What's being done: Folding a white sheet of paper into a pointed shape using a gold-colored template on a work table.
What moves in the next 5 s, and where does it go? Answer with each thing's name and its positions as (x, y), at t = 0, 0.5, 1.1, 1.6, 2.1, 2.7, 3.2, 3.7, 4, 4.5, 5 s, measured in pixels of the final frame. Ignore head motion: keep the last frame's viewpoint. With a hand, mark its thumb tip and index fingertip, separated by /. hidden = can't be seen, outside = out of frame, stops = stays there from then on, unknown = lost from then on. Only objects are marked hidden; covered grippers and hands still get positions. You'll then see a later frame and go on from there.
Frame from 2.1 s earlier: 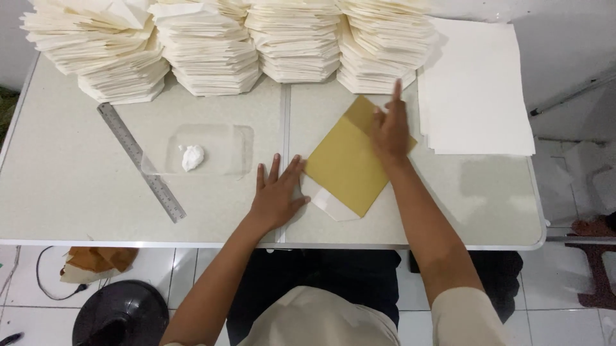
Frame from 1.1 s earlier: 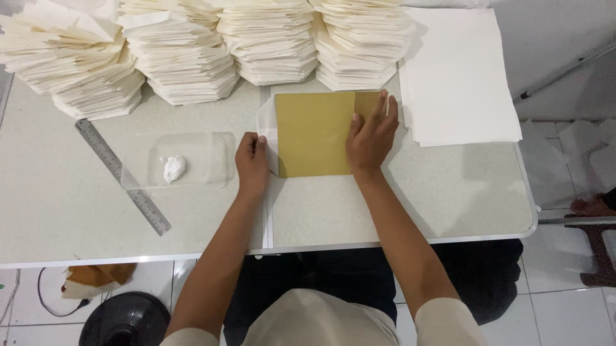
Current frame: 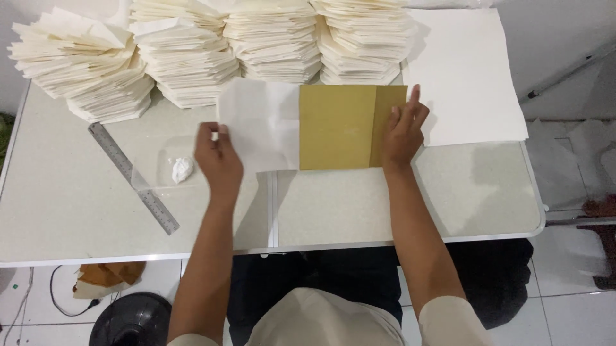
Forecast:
gold cardboard template: (346, 127) (328, 149) (351, 161) (316, 186) (316, 186) (316, 186) (321, 158) (323, 159) (323, 158) (322, 158) (315, 161)
folded pointed white paper: (260, 125) (236, 118) (299, 157) (305, 125) (303, 132) (296, 128) (267, 17) outside outside outside outside
left hand: (217, 129)/(222, 131) (175, 121)/(182, 127) (263, 140)/(263, 143) (255, 131)/(260, 129) (261, 135)/(267, 136) (252, 127)/(266, 137) (255, 122)/(269, 125) (268, 123)/(277, 130) stops
right hand: (397, 108)/(417, 88) (369, 122)/(370, 97) (358, 129)/(353, 111) (358, 132)/(369, 110) (348, 131)/(382, 104) (356, 126)/(401, 92) (357, 39)/outside outside outside outside outside

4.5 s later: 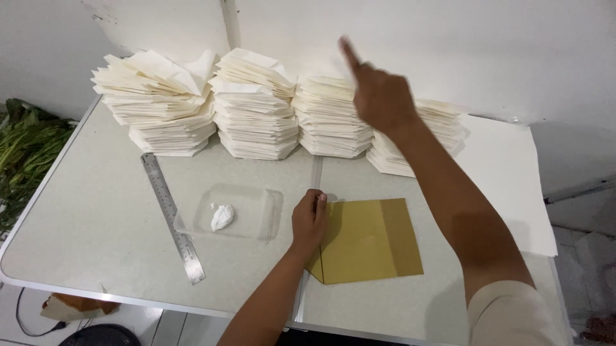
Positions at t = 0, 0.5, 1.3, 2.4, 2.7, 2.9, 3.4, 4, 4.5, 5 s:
gold cardboard template: (368, 240) (359, 241) (355, 242) (361, 240) (360, 239) (352, 241) (363, 238) stops
folded pointed white paper: (329, 85) (373, 60) (307, 89) (303, 81) (310, 87) (310, 87) hidden hidden hidden hidden
left hand: (322, 196)/(326, 202) (322, 196)/(325, 201) (321, 197)/(325, 201) (318, 198)/(325, 201) (318, 198)/(326, 201) (316, 196)/(323, 199) (329, 208)/(328, 196) stops
right hand: (366, 84)/(344, 41) (410, 65)/(473, 28) (348, 92)/(349, 54) (341, 67)/(315, 43) (327, 86)/(323, 60) (335, 140)/(341, 116) (416, 214)/(439, 191) (452, 231)/(489, 211) (492, 229)/(520, 212) (521, 218)/(562, 191)

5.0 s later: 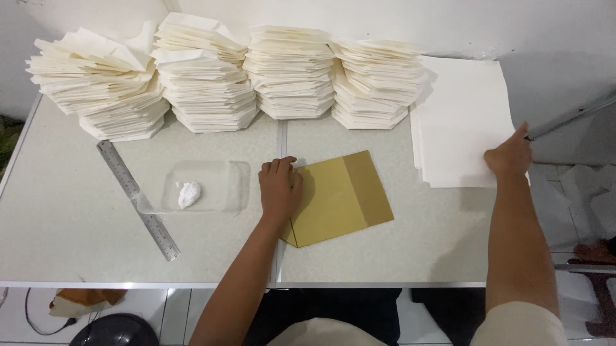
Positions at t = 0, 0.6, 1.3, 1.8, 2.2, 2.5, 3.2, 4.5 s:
gold cardboard template: (337, 198) (337, 198) (337, 198) (337, 198) (337, 198) (337, 198) (312, 220) (314, 236)
white paper sheet: (467, 121) (467, 121) (467, 121) (467, 121) (465, 122) (466, 122) (311, 101) (358, 186)
left hand: (295, 175)/(296, 161) (296, 174)/(296, 161) (295, 175)/(296, 161) (295, 175)/(295, 162) (295, 173)/(295, 161) (295, 175)/(295, 161) (285, 171)/(282, 168) (318, 216)/(287, 189)
right hand: (492, 156)/(530, 123) (492, 158)/(530, 134) (500, 158)/(537, 141) (497, 160)/(540, 132) (504, 161)/(537, 129) (511, 166)/(543, 136) (313, 196)/(303, 188) (392, 234)/(406, 205)

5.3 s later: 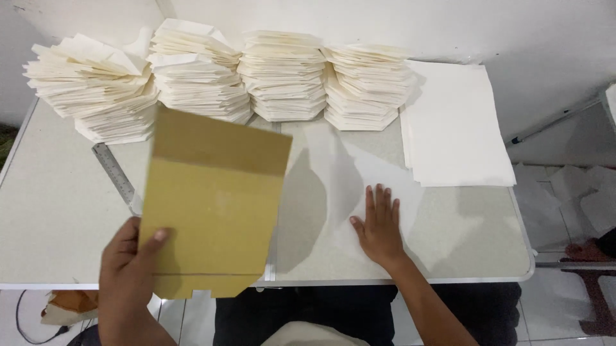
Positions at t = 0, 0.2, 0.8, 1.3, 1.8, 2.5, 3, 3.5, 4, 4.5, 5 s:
gold cardboard template: (217, 202) (237, 182) (316, 188) (320, 187) (320, 183) (320, 184) (320, 184) (319, 183) (323, 180) stops
white paper sheet: (361, 192) (342, 199) (313, 210) (312, 212) (311, 208) (315, 209) (314, 208) (316, 209) (319, 207) (330, 207) (335, 208)
left hand: (162, 230)/(164, 228) (190, 213)/(190, 207) (285, 199)/(284, 195) (310, 241)/(284, 194) (320, 235)/(287, 193) (321, 239)/(287, 196) (320, 238)/(286, 195) (316, 234)/(288, 195) (292, 206)/(270, 172) (290, 193)/(255, 157) (305, 187)/(287, 155)
right hand: (353, 218)/(369, 188) (343, 221)/(355, 189) (357, 218)/(383, 174) (360, 217)/(372, 180) (357, 221)/(365, 184) (359, 211)/(379, 173) (353, 188)/(360, 156) (351, 194)/(359, 160) (353, 195)/(358, 161) (353, 194)/(358, 161) (362, 194)/(360, 159)

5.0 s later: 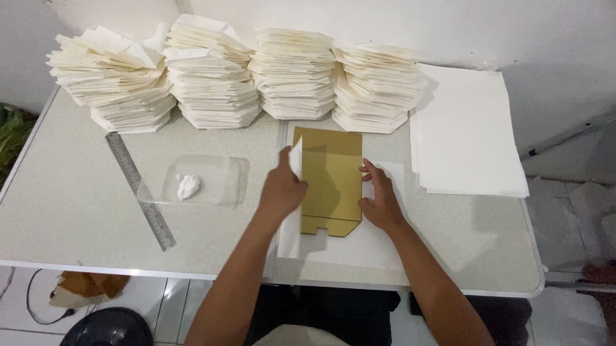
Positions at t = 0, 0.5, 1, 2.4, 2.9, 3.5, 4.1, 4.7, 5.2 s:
left hand: (306, 186)/(291, 153) (326, 194)/(322, 161) (297, 185)/(289, 154) (326, 199)/(327, 174) (316, 202)/(323, 171) (334, 202)/(316, 171) (321, 219)/(311, 173) (336, 254)/(338, 222) (329, 259)/(337, 232)
right hand: (365, 198)/(365, 161) (367, 204)/(364, 159) (366, 206)/(367, 159) (365, 207)/(364, 161) (365, 208)/(365, 160) (363, 208)/(363, 162) (340, 223)/(346, 174) (339, 215)/(327, 196) (344, 205)/(333, 204)

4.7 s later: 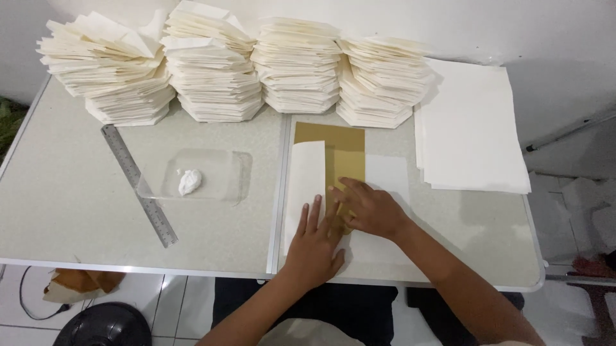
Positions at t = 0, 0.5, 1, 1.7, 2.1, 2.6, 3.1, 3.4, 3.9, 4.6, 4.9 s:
gold cardboard template: (339, 171) (337, 174) (333, 170) (323, 176) (321, 175) (317, 170) (310, 155) (324, 158) (328, 156) (331, 150) (330, 151)
white paper sheet: (346, 207) (348, 205) (348, 202) (339, 203) (339, 202) (344, 208) (338, 211) (336, 216) (340, 215) stops
left hand: (342, 250)/(344, 218) (334, 255)/(342, 228) (332, 255)/(342, 228) (334, 259)/(343, 228) (334, 260)/(343, 227) (336, 260)/(342, 228) (325, 256)/(340, 231) (311, 237)/(323, 220) (289, 249)/(302, 214) (336, 263)/(342, 236) (312, 203)/(303, 168)
right hand: (344, 210)/(332, 191) (350, 200)/(339, 200) (350, 214)/(332, 185) (354, 188)/(375, 149) (360, 184)/(380, 152) (365, 158)/(383, 109) (340, 193)/(348, 152) (349, 209)/(358, 173) (351, 205)/(360, 169) (362, 210)/(354, 174) (365, 208)/(355, 172)

